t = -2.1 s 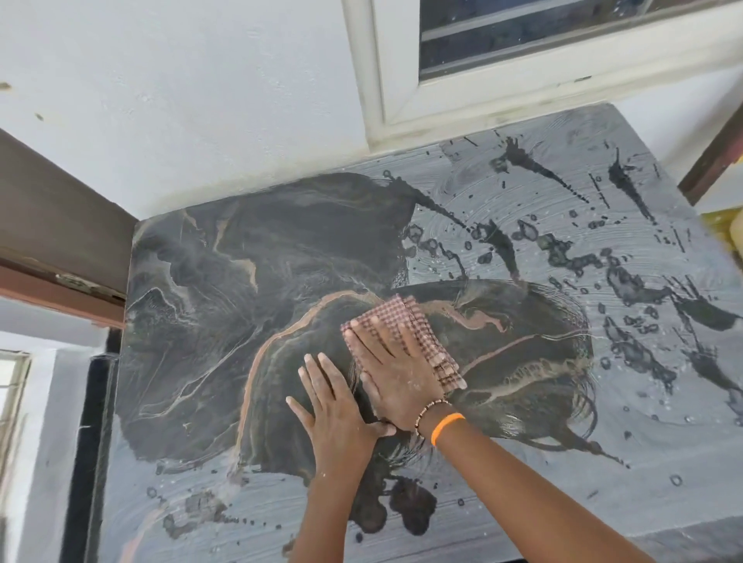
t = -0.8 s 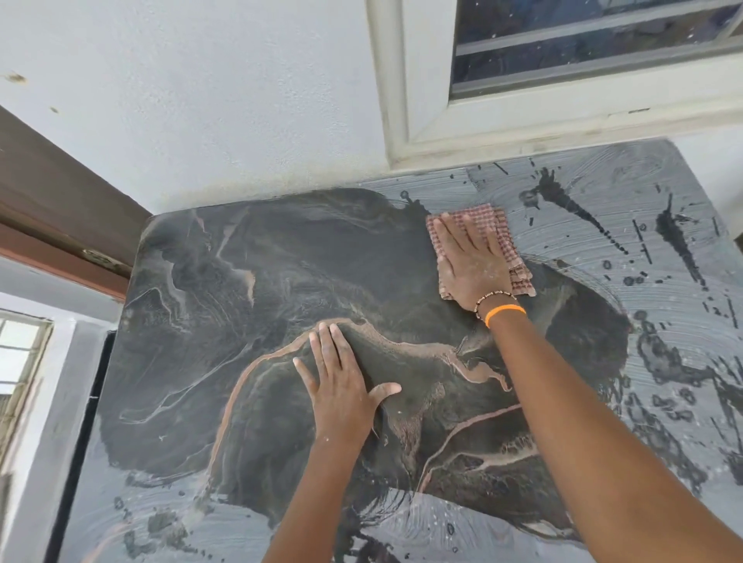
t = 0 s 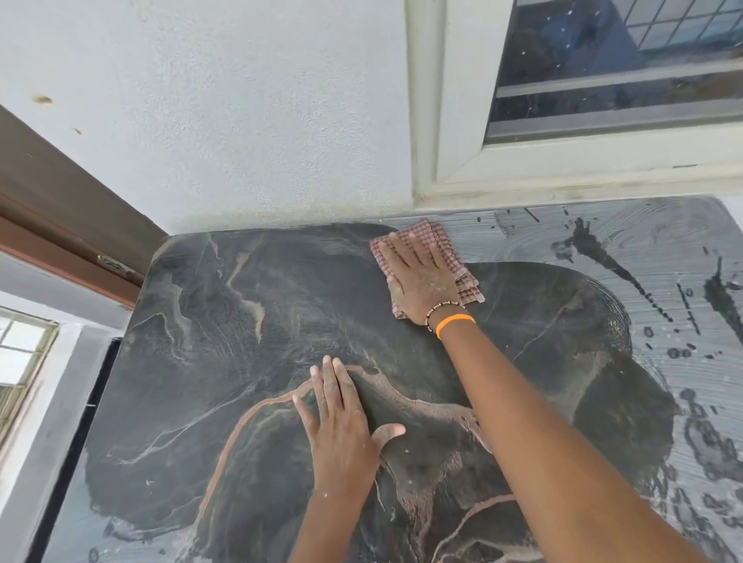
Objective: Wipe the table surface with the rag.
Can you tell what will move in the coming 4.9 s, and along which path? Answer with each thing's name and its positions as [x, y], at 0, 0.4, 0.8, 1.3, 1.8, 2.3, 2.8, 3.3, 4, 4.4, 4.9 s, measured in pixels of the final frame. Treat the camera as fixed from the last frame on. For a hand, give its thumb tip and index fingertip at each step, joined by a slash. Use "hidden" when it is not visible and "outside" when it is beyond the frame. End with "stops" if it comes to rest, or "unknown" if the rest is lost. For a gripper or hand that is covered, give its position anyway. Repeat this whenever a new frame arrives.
red checkered rag: [425, 267] [512, 315] [343, 259] [508, 252] [574, 308] [448, 256] [618, 285] [353, 332] [656, 443] [454, 412] [714, 457]
left hand: [415, 413]/[342, 369] [402, 409]/[346, 396] [404, 416]/[339, 407] [466, 430]/[377, 362] [471, 446]/[395, 369] [489, 432]/[392, 344] [484, 431]/[394, 356] [386, 406]/[330, 374] outside/[360, 462] outside/[359, 458] outside/[558, 461]
right hand: [393, 277]/[386, 242] [469, 306]/[490, 268] [302, 274]/[294, 240] [471, 246]/[471, 210] [526, 295]/[542, 256] [412, 246]/[421, 211] [575, 270]/[604, 240] [314, 350]/[311, 304] [604, 423]/[628, 375] [408, 413]/[414, 361] [665, 459]/[654, 399]

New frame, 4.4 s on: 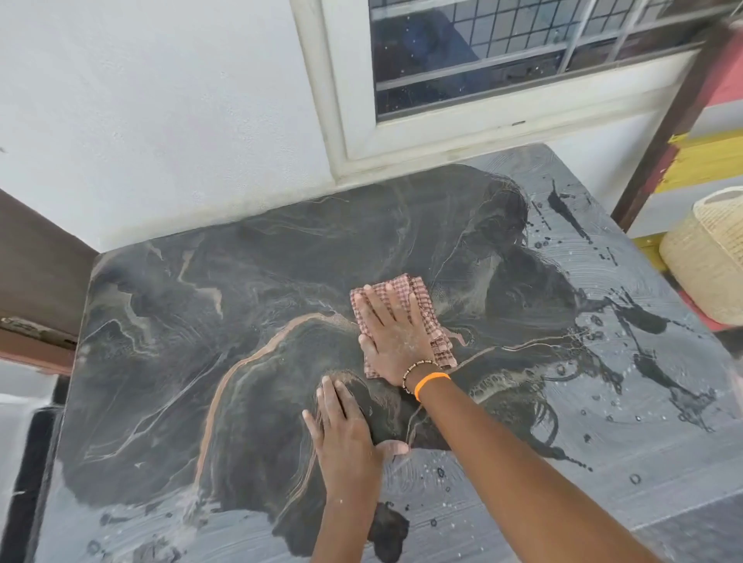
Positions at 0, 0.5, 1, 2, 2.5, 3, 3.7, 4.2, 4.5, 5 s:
red checkered rag: [401, 325] [573, 301] [583, 323] [535, 254] [582, 203] [492, 202] [554, 170] [559, 201] [457, 234] [585, 232]
left hand: [412, 432]/[333, 376] [576, 396]/[477, 327] [581, 377]/[486, 323] [595, 328]/[512, 316] [576, 285]/[498, 275] [605, 329]/[516, 308] [573, 295]/[500, 261] [574, 285]/[504, 298] [567, 315]/[476, 303] [617, 357]/[514, 352]
right hand: [366, 336]/[361, 295] [547, 313]/[531, 276] [552, 334]/[538, 297] [509, 270]/[491, 237] [570, 205]/[574, 176] [463, 213]/[455, 181] [536, 170]/[539, 144] [526, 197]/[531, 169] [430, 248]/[416, 219] [554, 237]/[548, 206]

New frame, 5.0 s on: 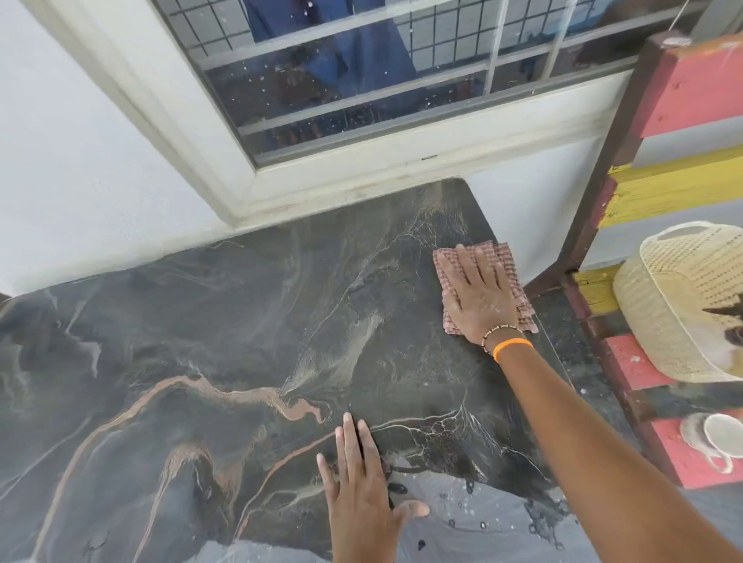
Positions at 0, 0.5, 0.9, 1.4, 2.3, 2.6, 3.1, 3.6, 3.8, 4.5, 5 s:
red checkered rag: [482, 288] [386, 383] [405, 449] [548, 506] [623, 537] outside outside outside outside outside outside
left hand: [434, 472]/[371, 432] [380, 554]/[316, 477] outside/[305, 531] outside outside outside outside outside outside outside outside
right hand: [449, 293]/[445, 256] [349, 393]/[342, 348] [379, 479]/[358, 429] [496, 491]/[510, 438] [584, 543]/[574, 472] outside/[582, 536] outside outside/[335, 540] outside/[275, 540] outside/[241, 520] outside

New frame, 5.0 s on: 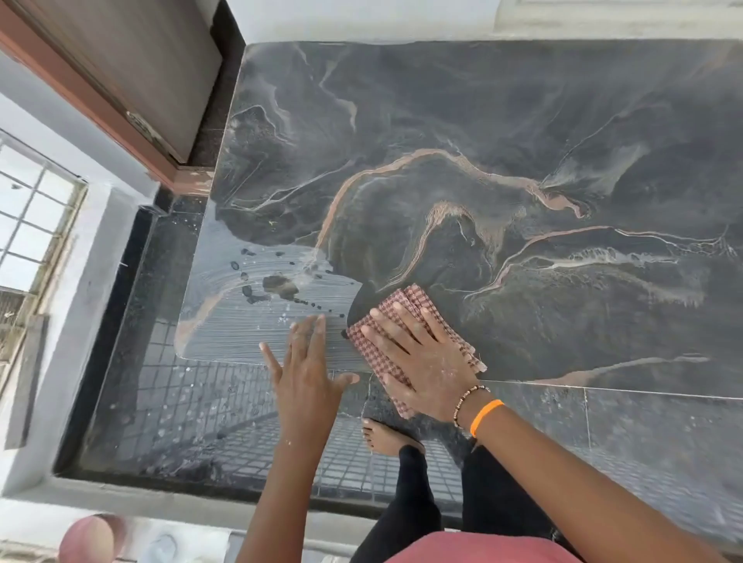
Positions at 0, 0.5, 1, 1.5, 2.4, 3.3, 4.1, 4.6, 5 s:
red checkered rag: [413, 345] [449, 220] [376, 326] [353, 202] [298, 213] [264, 264] [207, 331] [325, 345] [441, 358]
left hand: [356, 377]/[319, 315] [345, 370]/[307, 310] [317, 368]/[266, 306] [316, 357]/[255, 288] [221, 340]/[171, 292] [186, 364]/[184, 319] [168, 384]/[188, 348] [219, 395]/[220, 362] [274, 419]/[276, 377]
right hand: [389, 376]/[374, 328] [417, 227]/[426, 191] [359, 365]/[330, 320] [319, 221]/[324, 176] [260, 217]/[280, 178] [239, 287]/[246, 250] [178, 372]/[171, 326] [320, 397]/[285, 345] [431, 411]/[406, 350]

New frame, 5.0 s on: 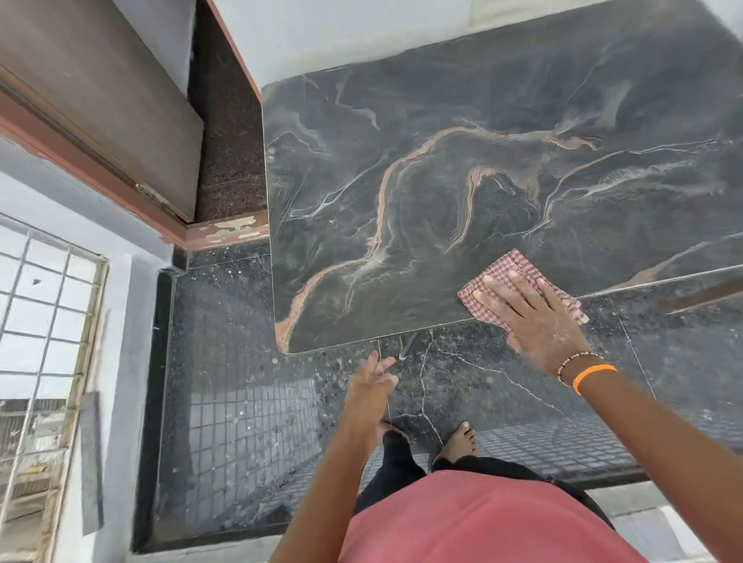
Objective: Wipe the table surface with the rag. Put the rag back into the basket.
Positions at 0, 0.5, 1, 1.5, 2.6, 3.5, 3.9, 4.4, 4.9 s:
red checkered rag: [519, 294] [635, 273] outside outside outside outside outside outside outside
left hand: [394, 379]/[379, 349] [507, 367]/[496, 333] [674, 311]/[675, 279] outside outside outside outside outside outside
right hand: [523, 345]/[485, 296] [637, 315]/[616, 262] outside outside outside outside outside outside outside

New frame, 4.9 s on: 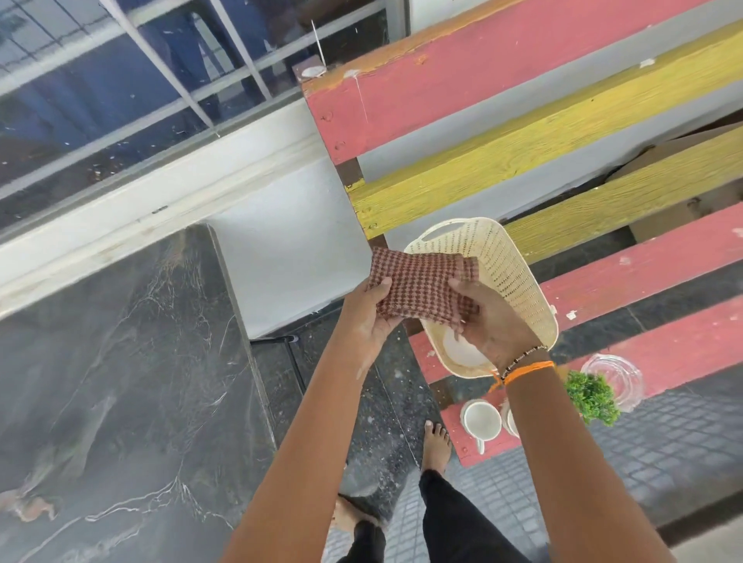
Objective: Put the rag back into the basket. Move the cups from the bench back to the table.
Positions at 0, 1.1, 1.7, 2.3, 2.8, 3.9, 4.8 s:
red checkered rag: [423, 287] [465, 282] [465, 282] [465, 282] [465, 282] hidden hidden
white ceramic cup: [481, 420] [481, 420] [482, 420] [448, 421] [137, 558] outside outside
white ceramic cup: [510, 419] [510, 419] [523, 417] [494, 423] [193, 535] outside outside
left hand: [393, 283]/[399, 274] [433, 349]/[444, 342] [483, 460]/[489, 453] [441, 452]/[452, 464] outside outside outside
right hand: [450, 279]/[440, 280] [511, 325]/[497, 316] [531, 452]/[534, 440] [498, 445]/[487, 456] outside outside outside

